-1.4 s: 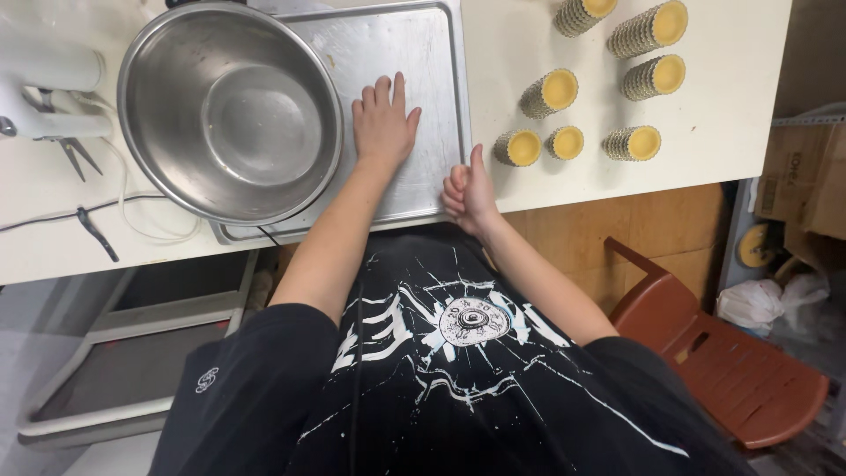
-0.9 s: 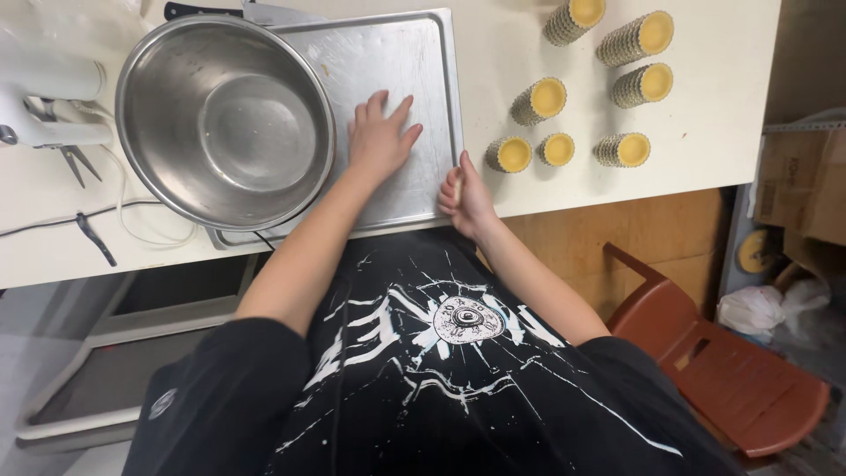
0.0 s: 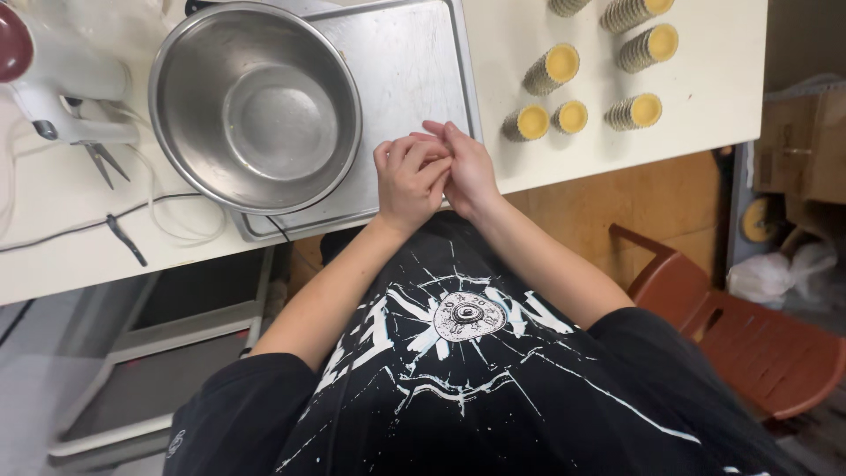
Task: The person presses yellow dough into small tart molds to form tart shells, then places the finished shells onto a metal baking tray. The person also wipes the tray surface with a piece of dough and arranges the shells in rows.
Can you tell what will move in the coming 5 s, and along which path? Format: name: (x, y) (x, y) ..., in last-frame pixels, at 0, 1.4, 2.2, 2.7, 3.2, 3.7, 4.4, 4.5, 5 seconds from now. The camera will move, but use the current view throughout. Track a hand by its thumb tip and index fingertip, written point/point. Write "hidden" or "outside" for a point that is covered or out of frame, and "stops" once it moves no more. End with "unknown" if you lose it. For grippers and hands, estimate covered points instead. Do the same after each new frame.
lump of yellow dough: hidden hidden (401, 156) (397, 178) (392, 166) (461, 162) hidden hidden hidden
left hand: (447, 167)/(448, 160) (380, 208)/(377, 186) (367, 206)/(365, 188) (368, 210)/(366, 195) (370, 200)/(368, 190) (457, 169)/(456, 138) (489, 161)/(483, 128) (493, 151)/(484, 118) (478, 90)/(515, 91)
right hand: (451, 124)/(424, 123) (440, 141)/(437, 141) (409, 161)/(407, 154) (402, 185)/(399, 179) (401, 167)/(394, 161) (464, 148)/(455, 145) (498, 94)/(487, 107) (518, 84)/(503, 109) (511, 107)/(506, 93)

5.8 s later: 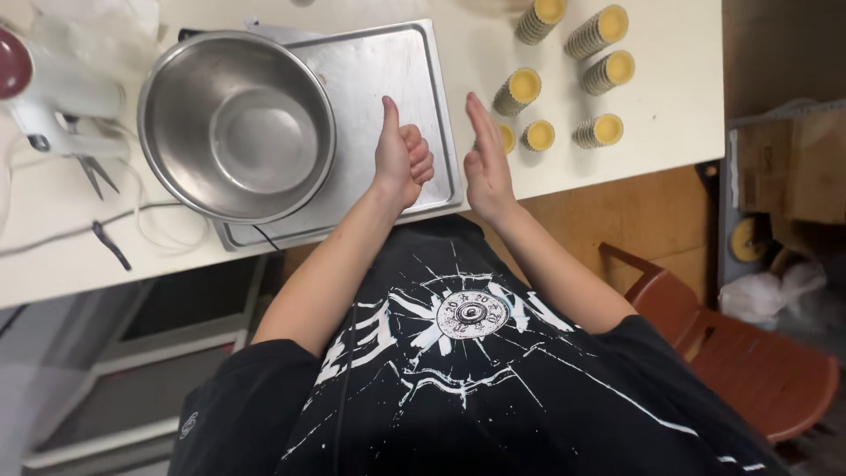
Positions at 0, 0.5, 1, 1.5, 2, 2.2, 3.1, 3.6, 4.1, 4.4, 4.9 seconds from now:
steel mixing bowl: (237, 128) (237, 128) (237, 128) (237, 128) (237, 128) (237, 128) (237, 128) (237, 128) (304, 124) (388, 70) (371, 29)
lump of yellow dough: hidden hidden hidden hidden hidden hidden hidden hidden hidden (247, 154) (314, 63)
left hand: (383, 101)/(401, 148) (332, 140)/(353, 168) (337, 121)/(317, 93) (381, 152)/(381, 149) (357, 208)/(362, 206) (369, 168)/(367, 163) (306, 222)/(303, 215) (240, 243)/(235, 244) (286, 224)/(283, 218) (253, 156)/(244, 150) (319, 69)/(313, 63)
right hand: (470, 153)/(471, 105) (466, 143)/(447, 128) (472, 155)/(460, 141) (469, 166)/(462, 150) (467, 163)/(459, 147) (468, 162)/(459, 147) (461, 171)/(452, 161) (379, 173)/(370, 172) (407, 103)/(397, 104) (482, 108)/(466, 102) (484, 111)/(467, 99)

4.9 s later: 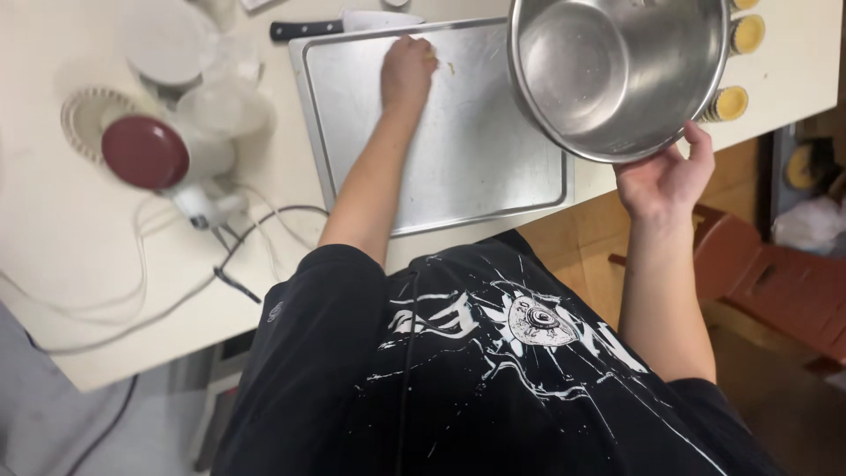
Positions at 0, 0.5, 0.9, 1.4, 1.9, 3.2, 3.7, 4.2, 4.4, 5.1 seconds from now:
steel mixing bowl: (617, 59) outside outside outside outside outside (758, 97) (568, 293) (488, 271) (472, 311)
lump of yellow dough: (432, 59) (427, 65) (422, 71) hidden hidden (450, 146) (432, 188) (414, 228) (401, 235) (381, 198)
metal baking tray: (436, 130) (436, 130) (436, 130) (436, 130) (436, 130) (440, 117) (477, 235) stops
left hand: (438, 66)/(431, 59) (450, 56)/(447, 56) (427, 83)/(424, 54) (436, 75)/(432, 58) (436, 75)/(427, 46) (445, 140)/(448, 134) (448, 152)/(453, 146) (412, 233)/(417, 224) (397, 240)/(400, 229) (379, 205)/(377, 193)
right hand: (691, 122)/(655, 103) (708, 113)/(670, 91) (723, 94)/(688, 75) (718, 77)/(680, 60) (715, 80)/(681, 64) (732, 69)/(694, 53) (720, 90)/(685, 71) (550, 113)/(522, 101) (507, 104)/(481, 99) (461, 184)/(463, 181)

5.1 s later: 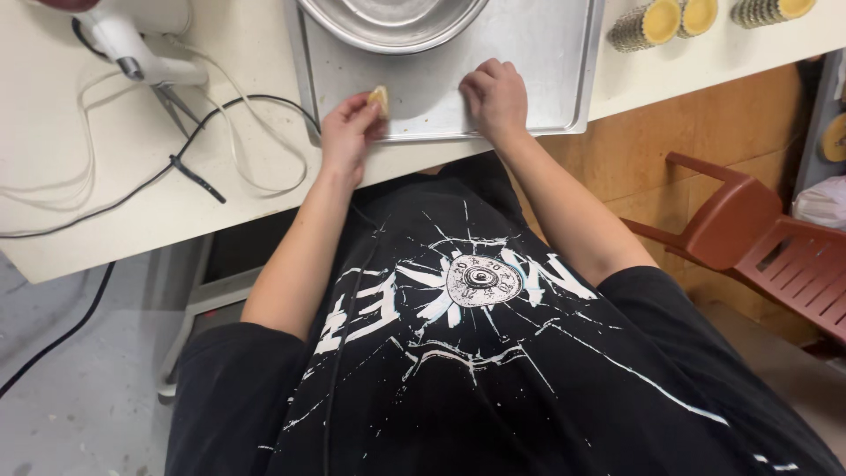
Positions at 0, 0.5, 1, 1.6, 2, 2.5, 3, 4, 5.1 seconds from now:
lump of yellow dough: (378, 100) (421, 99) (418, 88) (383, 101) (378, 102) (367, 104) (410, 99) (409, 90) (348, 97)
left hand: (375, 105)/(375, 96) (409, 104)/(421, 94) (403, 95)/(416, 82) (372, 111)/(380, 94) (366, 113)/(374, 97) (358, 115)/(365, 98) (399, 110)/(409, 95) (394, 101)/(404, 86) (341, 111)/(347, 99)
right hand: (464, 89)/(466, 84) (422, 99)/(434, 92) (446, 72)/(438, 79) (443, 117)/(443, 113) (433, 118)/(436, 116) (423, 125)/(427, 121) (420, 103)/(421, 101) (433, 83)/(437, 85) (401, 109)/(405, 106)

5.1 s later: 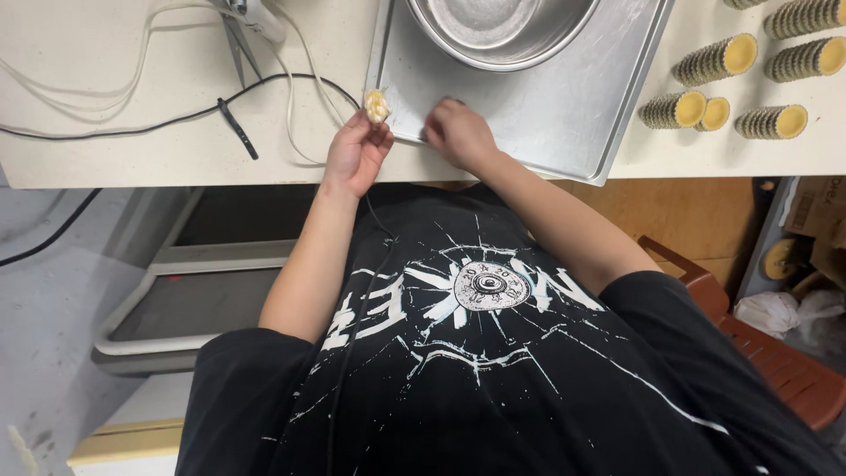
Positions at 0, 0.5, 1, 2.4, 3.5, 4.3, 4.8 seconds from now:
steel mixing bowl: (502, 17) (502, 17) (502, 17) (502, 17) (502, 17) outside outside
lump of yellow dough: (377, 106) (431, 114) (450, 115) (457, 126) (558, 136) outside outside
left hand: (367, 117)/(375, 107) (420, 118)/(433, 108) (439, 117)/(453, 109) (456, 116)/(470, 130) (566, 106)/(597, 130) (409, 43)/(415, 34) (448, 56)/(454, 56)
right hand: (426, 128)/(430, 126) (437, 115)/(448, 112) (469, 115)/(465, 97) (465, 140)/(470, 110) (577, 131)/(582, 122) outside outside

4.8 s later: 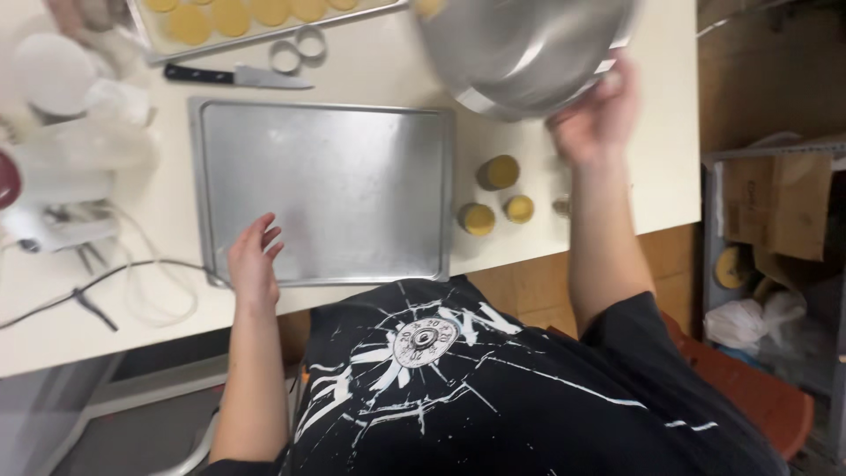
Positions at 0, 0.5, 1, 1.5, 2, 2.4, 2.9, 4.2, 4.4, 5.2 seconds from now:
steel mixing bowl: (526, 37) (722, 54) (692, 23) stops
stack of dough-lined tart molds: (498, 173) (498, 173) (498, 173) (532, 150) (536, 137) (401, 184) (337, 170) (350, 129) (345, 127) (379, 122)
left hand: (258, 222)/(270, 216) (363, 192)/(369, 187) (442, 192)/(436, 181) (411, 211)/(410, 202) (417, 203)/(417, 194) (367, 204)/(375, 186) (297, 188)/(304, 169) (304, 167)/(281, 125) (298, 178)/(278, 141) (273, 161)/(252, 128)
right hand: (618, 62)/(584, 53) (750, 95)/(726, 91) (553, 188)/(575, 139) (526, 172)/(535, 132) (512, 160)/(540, 123) (386, 212)/(394, 174) (310, 193)/(315, 157) (317, 143)/(331, 109) (319, 137)/(325, 102) (353, 138)/(362, 103)

